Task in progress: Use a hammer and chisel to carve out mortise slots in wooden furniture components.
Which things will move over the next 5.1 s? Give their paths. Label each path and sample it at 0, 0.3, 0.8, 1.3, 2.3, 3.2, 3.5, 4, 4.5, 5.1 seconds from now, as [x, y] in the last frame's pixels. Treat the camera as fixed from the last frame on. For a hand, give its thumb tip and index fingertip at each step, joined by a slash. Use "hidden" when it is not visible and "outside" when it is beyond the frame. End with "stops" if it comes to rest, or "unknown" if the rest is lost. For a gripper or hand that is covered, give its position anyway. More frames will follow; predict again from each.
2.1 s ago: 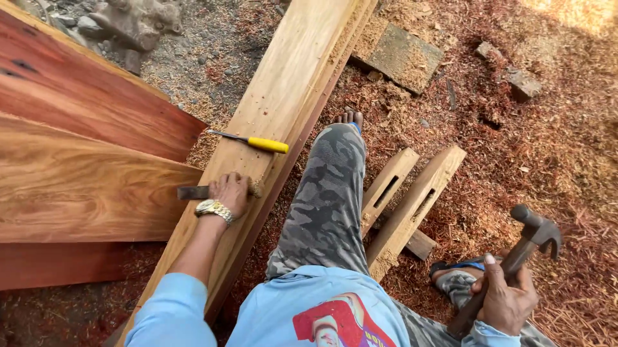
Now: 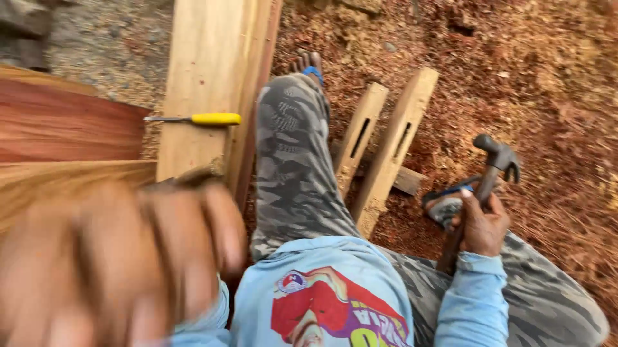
claw hammer with dark wooden handle: [486, 187] [472, 189] [513, 227] [530, 282] [574, 232] [462, 182] [521, 235] [463, 207] [478, 225] [484, 229]
yellow-handled chisel: [197, 119] [199, 123] [170, 46] [415, 139] [420, 160] [407, 163] [406, 159] [412, 155] [383, 186] [397, 121]
left hand: [70, 224]/[96, 219] [215, 123]/[221, 103] [188, 57]/[172, 44] [449, 151]/[429, 151] [454, 168]/[430, 164] [430, 169]/[429, 161] [431, 178]/[417, 166] [438, 163]/[426, 161] [398, 202]/[407, 199] [447, 125]/[429, 119]
right hand: [466, 192]/[469, 190] [456, 192]/[460, 191] [494, 228]/[497, 221] [501, 280]/[516, 264] [518, 230]/[578, 213] [443, 207]/[483, 177] [471, 213]/[518, 196] [444, 223]/[475, 204] [454, 235]/[469, 229] [457, 236]/[471, 230]

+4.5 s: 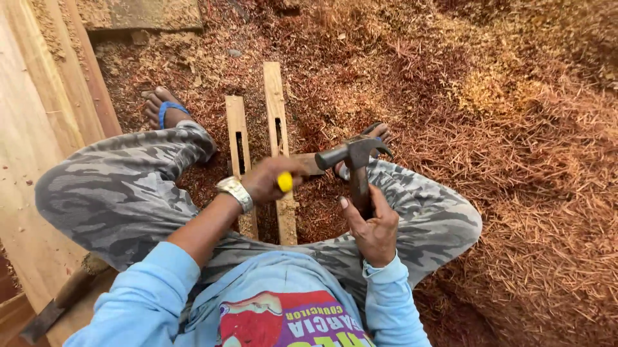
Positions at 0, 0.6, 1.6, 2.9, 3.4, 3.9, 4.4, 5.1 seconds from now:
claw hammer with dark wooden handle: [358, 178] [364, 180] [350, 179] [277, 151] [285, 159] [287, 164] [313, 159] [350, 165]
yellow-handled chisel: [284, 176] [249, 119] [269, 142] hidden hidden hidden [276, 146] [286, 186]
left hand: [298, 188]/[304, 181] [283, 108]/[269, 108] [295, 132]/[282, 143] [292, 146]/[291, 138] [304, 155]/[300, 145] [297, 152]/[297, 146] [299, 149]/[297, 151] [300, 196]/[307, 185]
right hand: [344, 198]/[355, 184] [346, 198]/[357, 184] [334, 199]/[351, 179] [305, 178]/[287, 131] [315, 181]/[297, 137] [312, 192]/[299, 144] [320, 188]/[323, 149] [339, 182]/[354, 157]

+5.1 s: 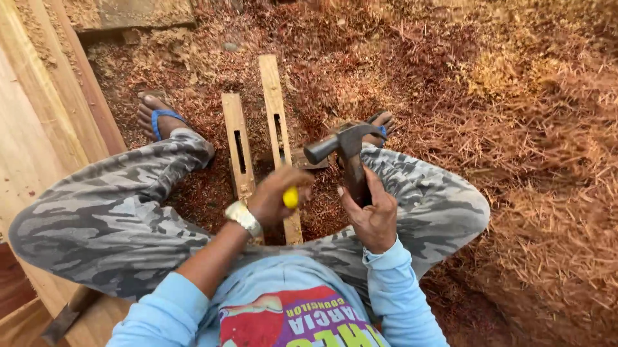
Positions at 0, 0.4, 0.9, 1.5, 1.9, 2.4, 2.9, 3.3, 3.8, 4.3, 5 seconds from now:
claw hammer with dark wooden handle: [353, 172] [363, 189] [377, 180] [360, 237] [352, 259] [334, 214] [333, 222] [332, 216] [333, 215] [333, 218] [332, 221]
yellow-handled chisel: [289, 191] [288, 200] [251, 122] [294, 193] [293, 194] [288, 194] [292, 191] stops
left hand: [303, 201]/[311, 190] [291, 211]/[300, 208] [280, 119]/[274, 104] [310, 205]/[304, 196] [298, 213]/[314, 196] [299, 202]/[306, 196] [296, 199]/[303, 195] [298, 196]/[304, 195] [292, 211]/[300, 206] [294, 197]/[297, 197] [293, 196]/[307, 188]
right hand: [342, 190]/[358, 164] [349, 201]/[365, 177] [359, 192]/[377, 186] [343, 217]/[365, 225] [333, 234]/[356, 231] [340, 224]/[342, 216] [336, 228]/[338, 213] [338, 216]/[338, 207] [331, 216]/[338, 208] [334, 218]/[338, 209] [339, 219]/[337, 210]

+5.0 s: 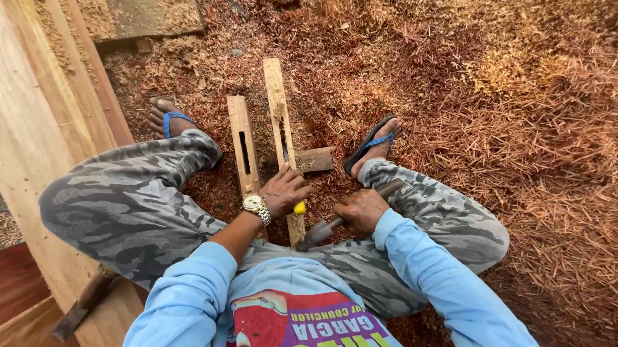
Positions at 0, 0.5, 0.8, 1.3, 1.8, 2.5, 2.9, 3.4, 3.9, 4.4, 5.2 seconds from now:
claw hammer with dark wooden handle: [338, 221] [336, 215] [336, 221] [338, 217] [337, 205] [333, 214] [334, 215] [332, 215] [332, 220] [333, 208] [333, 208]
yellow-handled chisel: [295, 189] [294, 187] [294, 187] [295, 189] [293, 182] [294, 183] [292, 176] [289, 181] [290, 180] [291, 178] [294, 190]
left hand: [299, 197]/[313, 189] [297, 192]/[307, 186] [296, 192]/[303, 186] [300, 188]/[309, 187] [297, 180]/[303, 183] [300, 199]/[310, 198] [298, 180]/[301, 182] [294, 193]/[302, 192] [295, 186]/[299, 184] [292, 186]/[300, 185] [295, 196]/[304, 191]
right hand: [345, 219]/[343, 210] [346, 216]/[345, 208] [347, 217]/[347, 209] [345, 213]/[339, 202] [344, 208]/[347, 199] [338, 214]/[338, 204] [340, 216]/[339, 205] [334, 215]/[336, 204] [337, 218]/[338, 208] [339, 208]/[341, 200] [340, 216]/[340, 207]

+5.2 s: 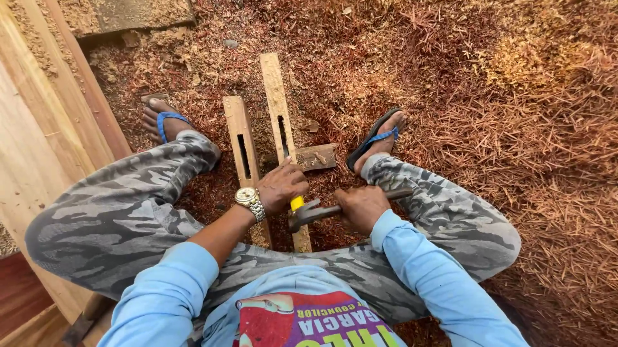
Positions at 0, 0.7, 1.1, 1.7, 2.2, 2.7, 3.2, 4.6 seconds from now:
claw hammer with dark wooden handle: [334, 210] [337, 212] [340, 198] [329, 240] [334, 237] [332, 203] [335, 212] [371, 147]
yellow-handled chisel: [294, 190] [295, 190] [283, 144] [298, 192] [291, 182] [292, 177] [296, 183] [256, 114]
left hand: [295, 195]/[304, 191] [297, 192]/[307, 188] [299, 155]/[307, 147] [304, 199]/[310, 191] [299, 192]/[302, 184] [301, 174]/[302, 177] [303, 184]/[307, 182] [283, 112]/[283, 103]
right hand: [341, 218]/[342, 209] [344, 220]/[345, 209] [344, 210]/[346, 197] [332, 228]/[337, 220] [327, 212]/[339, 210] [344, 209]/[339, 195] [337, 215]/[338, 206] [354, 168]/[365, 160]

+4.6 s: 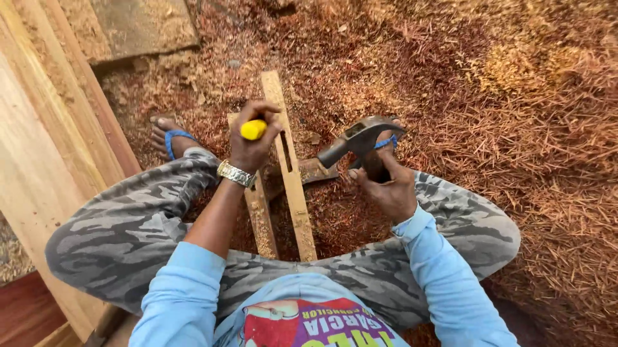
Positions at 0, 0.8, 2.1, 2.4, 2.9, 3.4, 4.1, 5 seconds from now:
claw hammer with dark wooden handle: [367, 156] [347, 152] [310, 153] [327, 138] [343, 143] [351, 162] [328, 169] [284, 153]
yellow-handled chisel: [256, 131] [275, 131] [285, 145] [288, 161] [273, 102] [267, 111] [256, 126] hidden
left hand: [281, 129]/[281, 120] [300, 128]/[288, 135] [304, 141]/[302, 132] [305, 149]/[297, 157] [297, 91]/[289, 103] [291, 101]/[287, 108] [280, 116]/[275, 120] [294, 129]/[291, 126]
right hand: [352, 177]/[362, 169] [342, 179]/[353, 163] [312, 171]/[325, 137] [321, 162]/[333, 131] [334, 161]/[349, 132] [337, 184]/[348, 166] [318, 194]/[330, 170] [298, 173]/[297, 136]

